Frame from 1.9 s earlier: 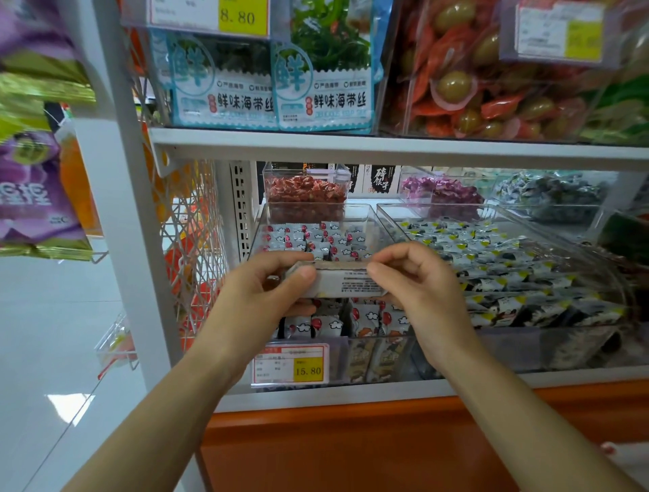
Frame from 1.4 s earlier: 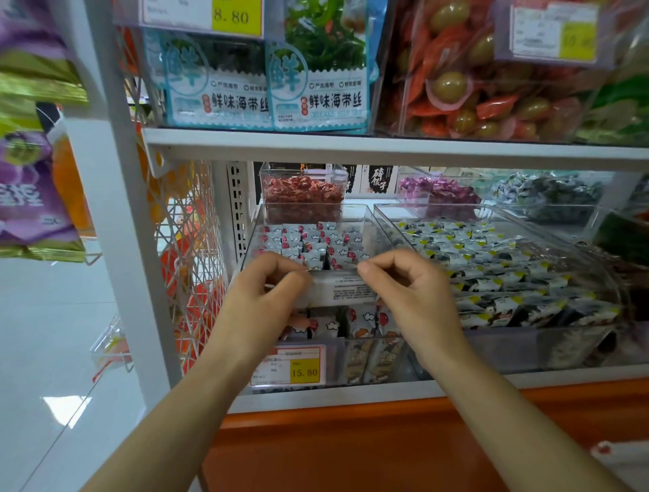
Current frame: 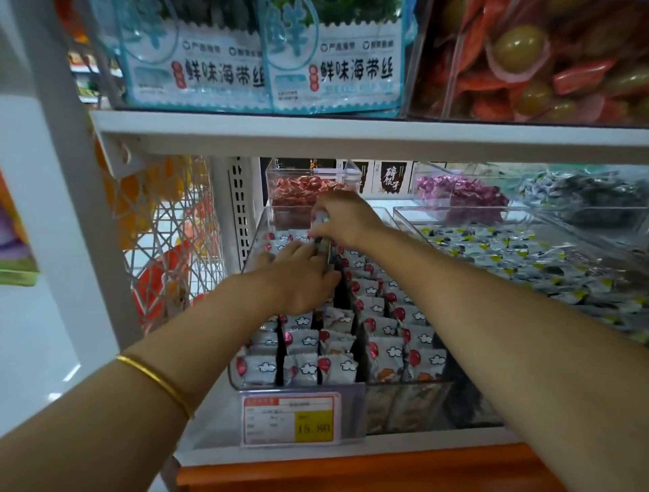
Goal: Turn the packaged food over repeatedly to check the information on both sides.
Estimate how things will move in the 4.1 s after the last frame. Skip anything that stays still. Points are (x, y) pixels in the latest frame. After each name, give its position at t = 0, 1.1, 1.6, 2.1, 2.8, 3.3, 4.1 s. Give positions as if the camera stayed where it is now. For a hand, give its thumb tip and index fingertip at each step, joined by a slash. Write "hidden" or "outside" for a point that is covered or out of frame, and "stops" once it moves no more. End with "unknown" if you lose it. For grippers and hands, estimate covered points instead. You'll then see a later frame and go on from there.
small cartoon-printed snack bar packet: hidden (350, 246) (360, 287) (340, 300) (338, 296) (361, 320) (354, 270)
left hand: (336, 274)/(329, 265) (317, 260)/(310, 235) (304, 300)/(310, 275) (269, 291)/(282, 303) (289, 296)/(282, 293) (321, 313)/(325, 293) (321, 259)/(329, 279)
right hand: (307, 226)/(315, 218) (394, 211)/(395, 217) (414, 265)/(409, 271) (407, 285)/(401, 288) (399, 290)/(389, 294) (399, 277)/(393, 300) (380, 282)/(380, 239)

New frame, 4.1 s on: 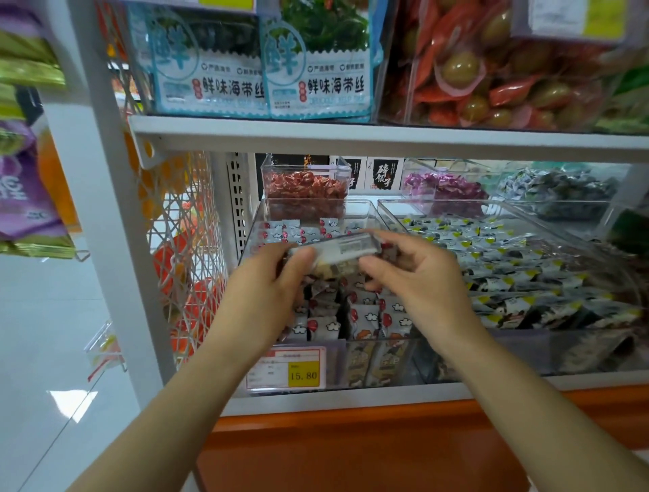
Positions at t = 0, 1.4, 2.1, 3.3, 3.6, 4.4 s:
small cartoon-printed snack bar packet: (361, 343) (361, 343) (361, 343) (362, 259) (355, 256) (366, 281)
left hand: (309, 243)/(317, 260) (324, 271)/(320, 242) (330, 313)/(331, 287) (301, 252)/(318, 268) (296, 253)/(315, 269) (335, 279)/(337, 248)
right hand: (360, 262)/(360, 226) (333, 204)/(322, 193) (375, 306)/(364, 294) (421, 257)/(407, 253) (410, 265)/(407, 255) (394, 251)/(393, 265)

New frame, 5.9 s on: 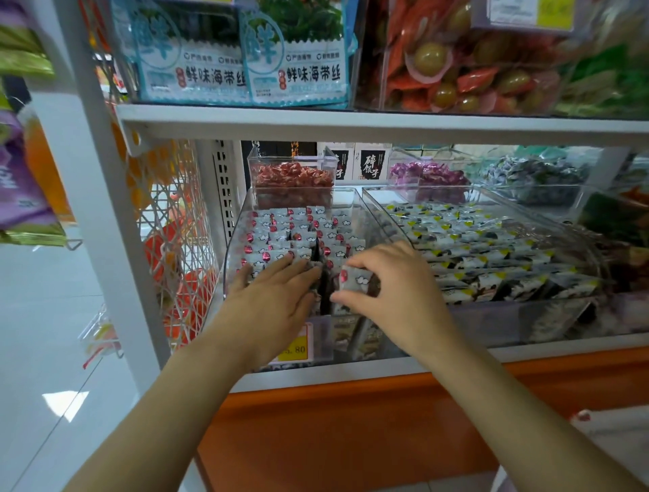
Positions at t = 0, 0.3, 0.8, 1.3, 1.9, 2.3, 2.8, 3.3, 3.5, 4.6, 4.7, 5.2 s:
small cartoon-printed snack bar packet: (350, 301) (333, 327) (341, 323) stops
small cartoon-printed snack bar packet: hidden hidden hidden (341, 282) (359, 242) (330, 234) (335, 233) (336, 239) (341, 247) (335, 243) (355, 237) (389, 239)
left hand: (313, 285)/(321, 255) (312, 285)/(323, 254) (312, 278)/(322, 248) (313, 276)/(321, 245) (318, 245)/(323, 226) (280, 220)/(294, 237) (291, 238)/(300, 241) (301, 247)/(308, 230) (311, 257)/(314, 225) (301, 221)/(320, 248) (305, 215)/(330, 232) (345, 278)/(338, 258)
right hand: (325, 290)/(341, 257) (326, 291)/(320, 291) (355, 256)/(333, 253) (332, 271)/(338, 271) (399, 211)/(396, 215) (383, 223)/(366, 232) (386, 230)/(378, 230) (382, 235)/(377, 234) (366, 235)/(357, 241) (360, 246)/(358, 214) (385, 226)/(377, 217) (403, 221)/(406, 221)

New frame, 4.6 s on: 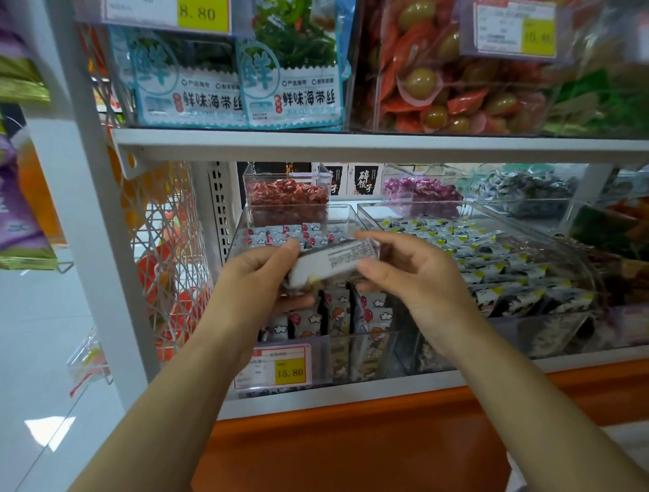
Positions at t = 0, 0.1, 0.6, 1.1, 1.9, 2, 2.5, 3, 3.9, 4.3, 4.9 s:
small cartoon-printed snack bar packet: (333, 263) (352, 256) (388, 257) (362, 277) (343, 299) stops
small cartoon-printed snack bar packet: hidden hidden hidden hidden hidden hidden (334, 276) (347, 256) (343, 254) (342, 256) (352, 271)
left hand: (298, 241)/(317, 268) (302, 234)/(327, 251) (343, 297)/(335, 276) (340, 307)/(338, 311) (286, 281)/(307, 278) (288, 279)/(309, 277) (287, 272)/(305, 268) (302, 253)/(312, 248) (307, 267)/(300, 259) (315, 272)/(300, 259) (329, 277)/(329, 244)
right hand: (358, 266)/(355, 233) (383, 245)/(374, 235) (400, 239)/(402, 238) (346, 265)/(361, 238) (354, 271)/(325, 274) (352, 263)/(327, 265) (333, 256)/(335, 258) (390, 234)/(385, 238) (387, 235)/(383, 246) (376, 252)/(376, 238) (375, 242)/(375, 258)

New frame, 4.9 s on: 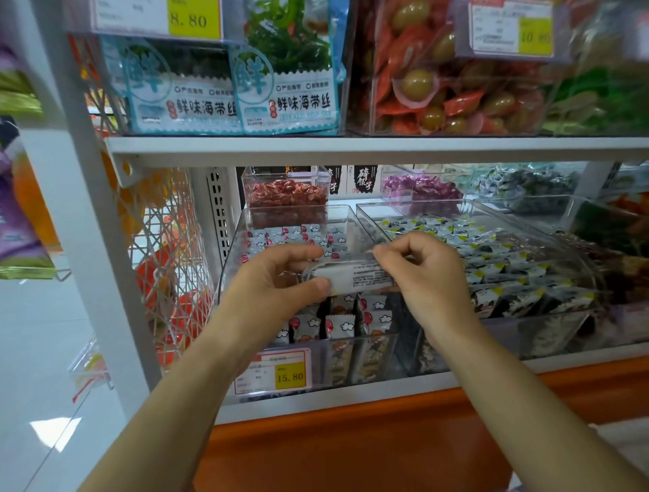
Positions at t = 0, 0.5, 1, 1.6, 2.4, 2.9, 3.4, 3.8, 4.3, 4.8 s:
small cartoon-printed snack bar packet: (350, 276) (333, 278) (381, 245) (341, 271) (330, 292) (330, 292) hidden hidden hidden hidden
left hand: (327, 282)/(327, 248) (305, 254)/(312, 277) (335, 274)/(339, 252) (336, 296)/(332, 296) (297, 273)/(306, 272) (288, 263)/(300, 252) (298, 255)/(308, 253) (285, 249)/(290, 257) (279, 256)/(288, 244) (300, 260)/(307, 253)
right hand: (373, 245)/(374, 261) (352, 254)/(353, 261) (397, 230)/(401, 232) (323, 270)/(331, 241) (341, 244)/(326, 242) (342, 220)/(342, 224) (380, 238)/(375, 242) (379, 240)/(371, 245) (377, 254)/(374, 243) (377, 251)/(368, 239)

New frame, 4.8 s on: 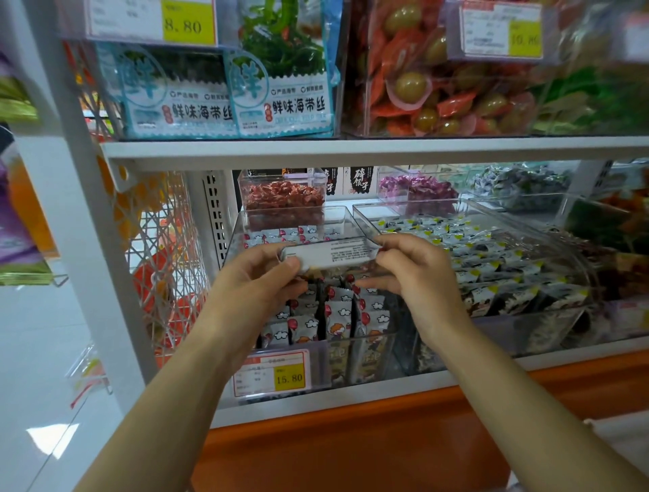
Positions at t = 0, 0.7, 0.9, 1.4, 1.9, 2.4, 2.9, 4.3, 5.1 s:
small cartoon-printed snack bar packet: (330, 256) (343, 272) (330, 276) (366, 234) (374, 243) (339, 256) hidden hidden hidden
small cartoon-printed snack bar packet: hidden hidden hidden hidden hidden hidden hidden (321, 263) (334, 257)
left hand: (297, 262)/(304, 255) (318, 270)/(321, 250) (303, 253)/(312, 265) (306, 243)/(309, 235) (341, 281)/(343, 272) (327, 294)/(334, 301) (320, 293)/(322, 298) (296, 281)/(306, 278) (289, 253)/(300, 263)
right hand: (373, 252)/(365, 240) (364, 243)/(362, 258) (352, 251)/(348, 259) (380, 229)/(386, 216) (382, 224)/(395, 220) (328, 246)/(342, 229) (340, 260)/(325, 264) (318, 250)/(319, 250) (374, 243)/(367, 246)

